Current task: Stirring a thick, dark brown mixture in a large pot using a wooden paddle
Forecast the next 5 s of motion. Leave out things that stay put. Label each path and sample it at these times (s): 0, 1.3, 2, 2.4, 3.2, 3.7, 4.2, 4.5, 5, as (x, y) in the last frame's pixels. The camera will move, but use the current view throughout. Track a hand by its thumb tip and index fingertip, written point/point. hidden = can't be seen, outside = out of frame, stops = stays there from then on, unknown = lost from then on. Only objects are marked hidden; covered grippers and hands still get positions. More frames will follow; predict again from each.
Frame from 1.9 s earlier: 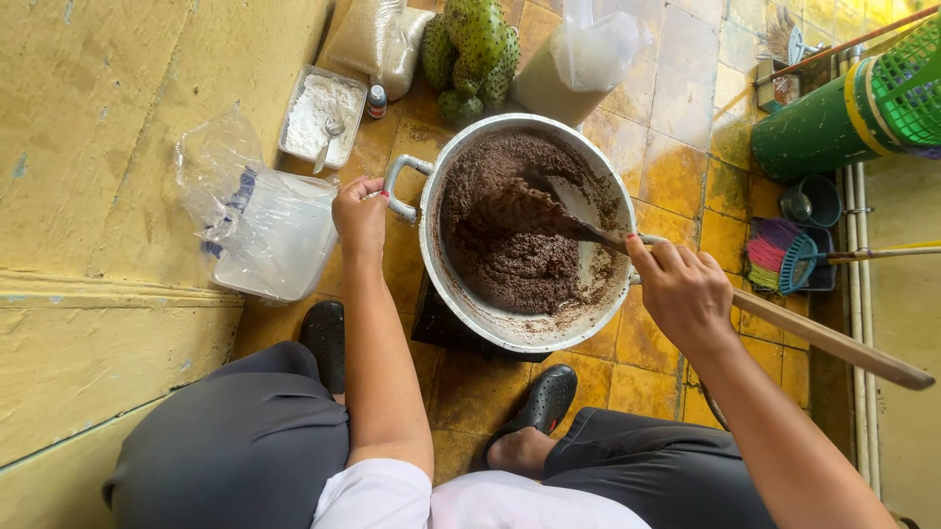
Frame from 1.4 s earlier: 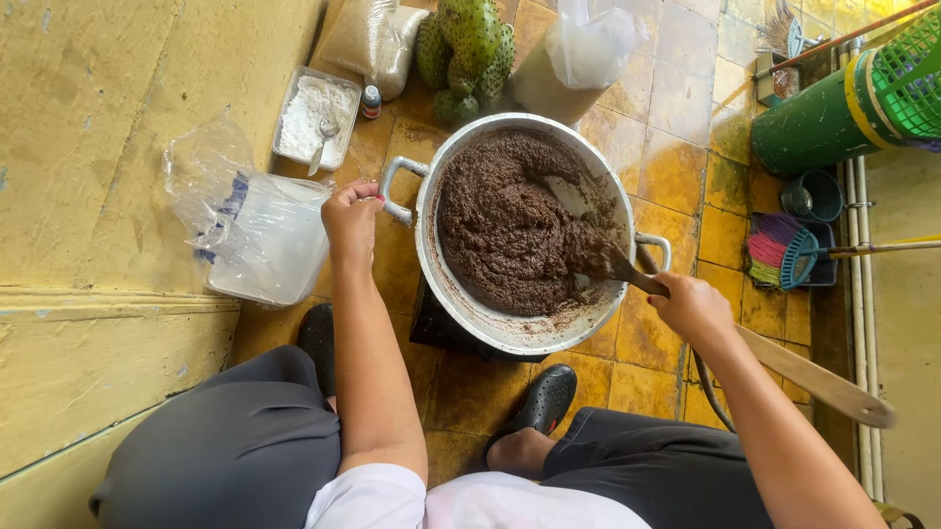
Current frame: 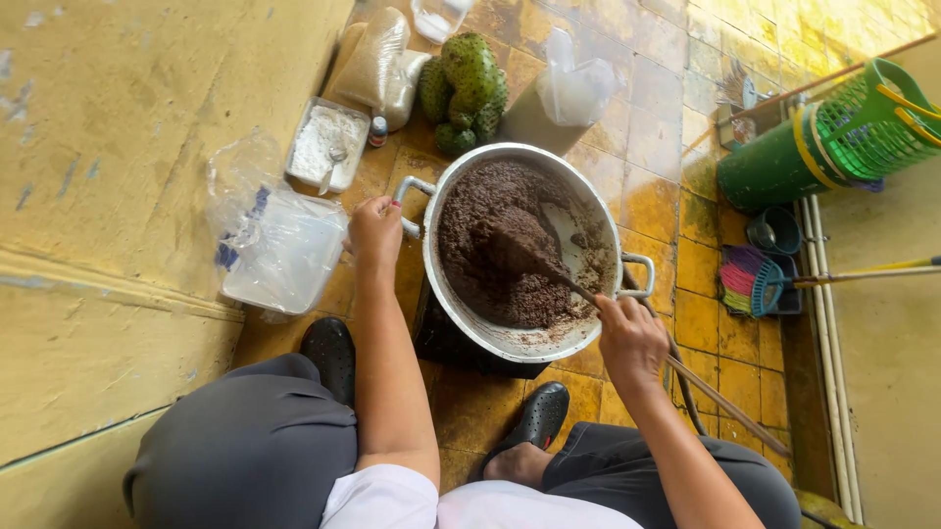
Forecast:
long wooden paddle: (632, 323) (736, 365) (636, 328) (633, 305) (674, 326) (726, 372) (585, 378) (557, 343) (621, 347)
right hand: (603, 308)/(599, 301) (664, 333)/(667, 326) (581, 294)/(584, 279) (600, 277)/(586, 265) (635, 300)/(635, 284) (656, 350)/(652, 332) (533, 328)/(544, 321) (529, 280)/(521, 287) (602, 293)/(574, 295)

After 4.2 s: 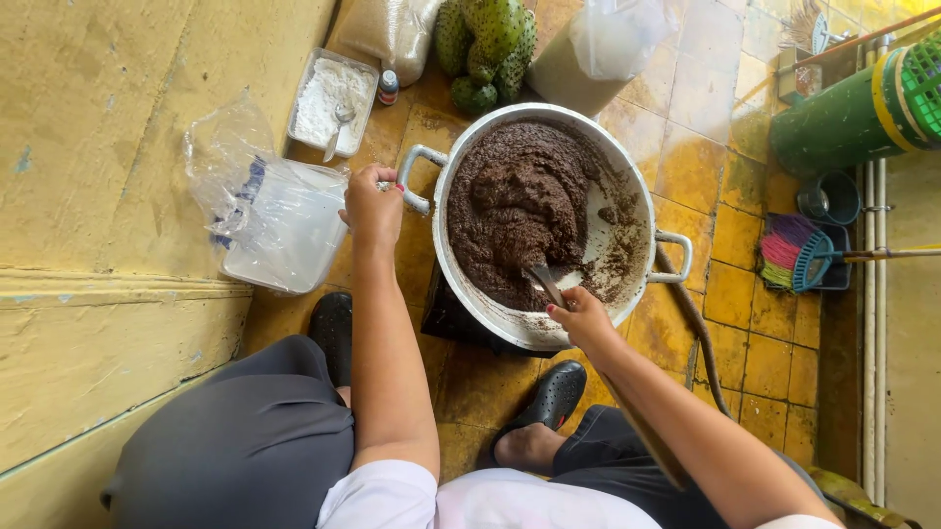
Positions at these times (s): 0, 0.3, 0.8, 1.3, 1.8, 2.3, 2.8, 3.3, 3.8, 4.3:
long wooden paddle: (603, 364) (575, 331) (645, 341) (627, 358) (643, 368) (758, 324) (714, 311) (680, 196) (705, 260) (688, 298)
left hand: (397, 190)/(399, 181) (395, 193)/(397, 180) (398, 193)/(403, 182) (405, 186)/(407, 176) (407, 183)/(407, 171) (404, 186)/(403, 175) (401, 192)/(400, 177) (393, 199)/(396, 186) (396, 212)/(385, 184) (407, 227)/(393, 189)
right hand: (550, 311)/(561, 302) (547, 263)/(538, 269) (627, 281)/(596, 283) (606, 294)/(586, 301) (623, 304)/(606, 306) (691, 289)/(691, 257) (670, 283)/(686, 262) (637, 192)/(632, 175) (666, 248)/(646, 244) (653, 275)/(636, 263)

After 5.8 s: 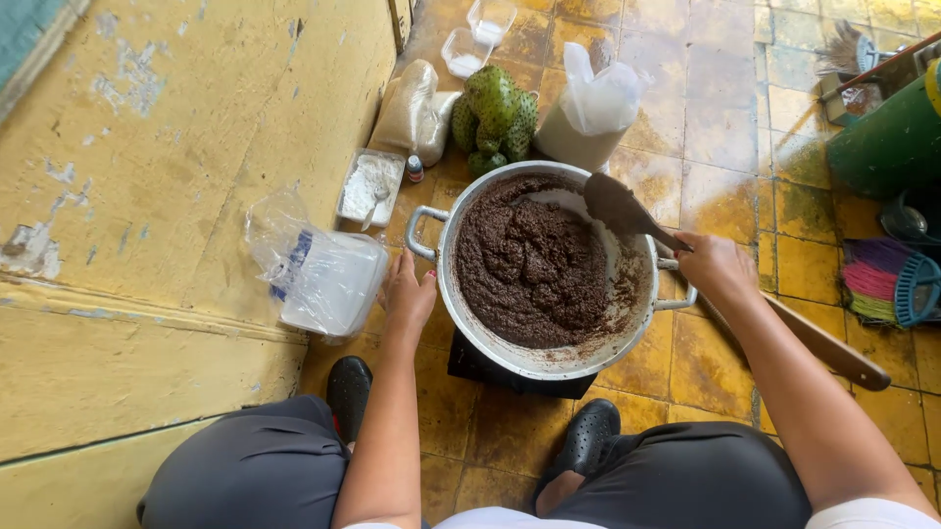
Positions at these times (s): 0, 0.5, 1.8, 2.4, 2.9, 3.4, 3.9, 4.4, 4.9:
long wooden paddle: (732, 284) (655, 190) (756, 276) (732, 320) (753, 304) (763, 366) (635, 346) (624, 340) (637, 321)
right hand: (677, 256)/(673, 240) (616, 196)/(590, 189) (684, 278)/(667, 256) (657, 302)/(655, 291) (677, 277)/(674, 265) (664, 353)/(672, 339) (575, 324)/(580, 331) (589, 295)/(586, 321) (619, 297)/(620, 324)

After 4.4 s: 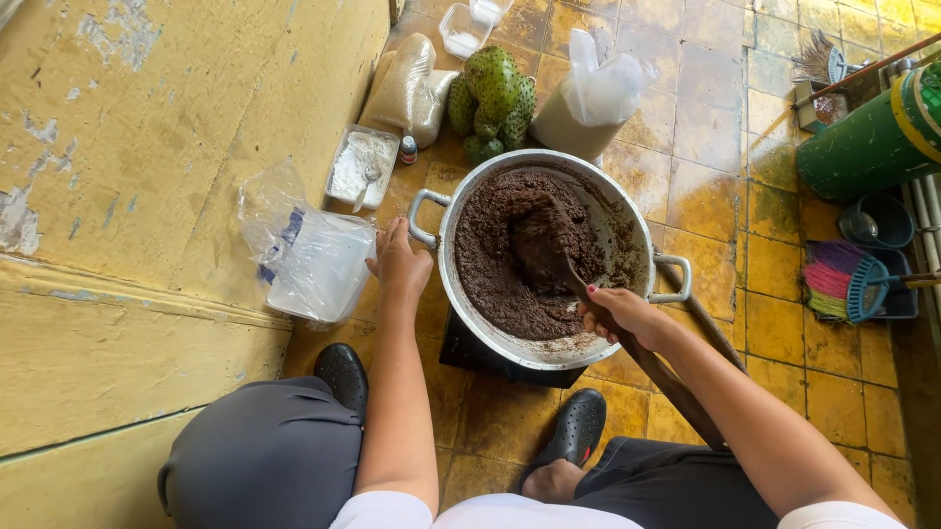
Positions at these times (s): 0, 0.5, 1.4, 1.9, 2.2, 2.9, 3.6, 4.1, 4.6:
long wooden paddle: (620, 332) (637, 315) (644, 302) (791, 269) (788, 307) (565, 370) (614, 355) (612, 370) (617, 368)
right hand: (588, 287)/(583, 313) (620, 291)/(619, 317) (615, 304)/(624, 296) (704, 244)/(704, 253) (705, 298)/(721, 317) (529, 308)/(530, 320) (607, 291)/(584, 304) (599, 295)/(576, 311) (603, 292)/(581, 312)

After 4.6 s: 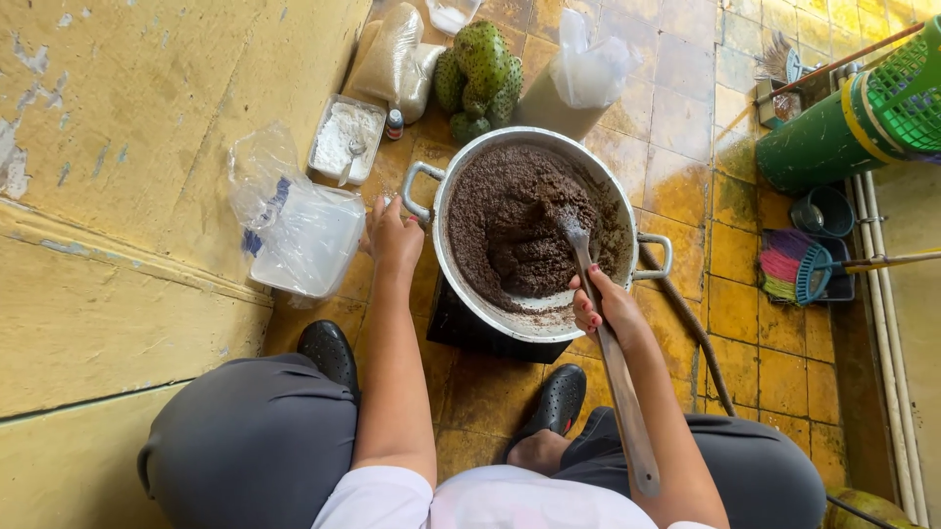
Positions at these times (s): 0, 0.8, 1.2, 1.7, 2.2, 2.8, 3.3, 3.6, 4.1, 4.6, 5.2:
long wooden paddle: (606, 335) (596, 336) (681, 277) (753, 253) (612, 321) (534, 298) (597, 324) (603, 332) (605, 334) (608, 307) (718, 321)
right hand: (594, 263)/(572, 282) (569, 276)/(562, 299) (620, 256)/(631, 255) (688, 260)/(698, 268) (586, 323)/(580, 323) (529, 249)/(512, 261) (592, 261)/(565, 276) (593, 259)/(569, 276) (584, 263)/(564, 279) (590, 260)/(577, 283) (644, 327)/(646, 334)

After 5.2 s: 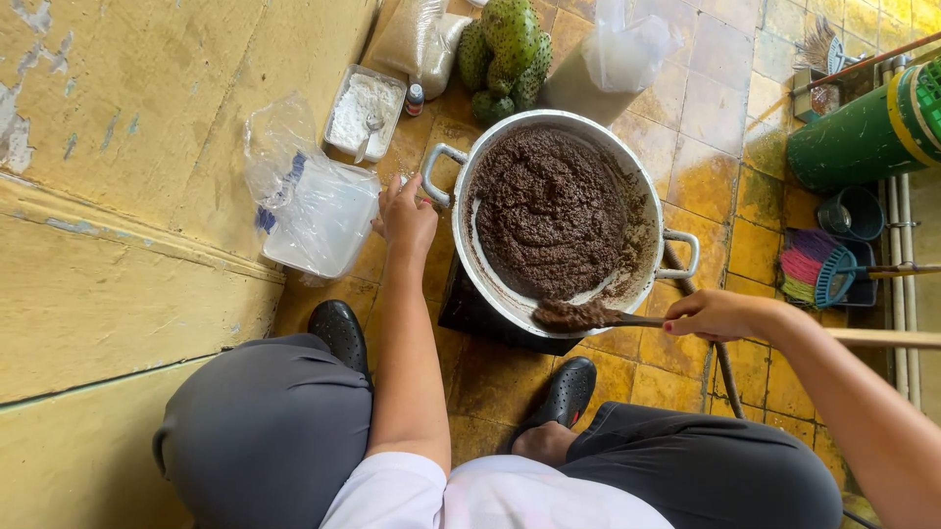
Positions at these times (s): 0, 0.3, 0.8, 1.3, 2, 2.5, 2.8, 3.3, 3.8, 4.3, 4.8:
long wooden paddle: (743, 329) (599, 328) (494, 299) (552, 255) (627, 317) (805, 295) (768, 335) (685, 248) (743, 281) (688, 209) (753, 281)
left hand: (420, 206)/(420, 177) (424, 208)/(420, 178) (410, 224)/(418, 179) (408, 227)/(418, 180) (418, 210)/(416, 177) (420, 211)/(420, 180) (425, 208)/(418, 180) (431, 211)/(416, 184) (429, 206)/(416, 185) (439, 210)/(416, 186) (426, 205)/(421, 188)
right hand: (664, 330)/(665, 336) (575, 318)/(569, 326) (484, 239)/(486, 256) (566, 210)/(547, 212) (611, 257)/(593, 274) (708, 271)/(716, 281) (702, 295)/(706, 302) (646, 217)/(643, 207) (694, 255)/(702, 245) (618, 195)/(607, 182) (692, 251)/(703, 238)

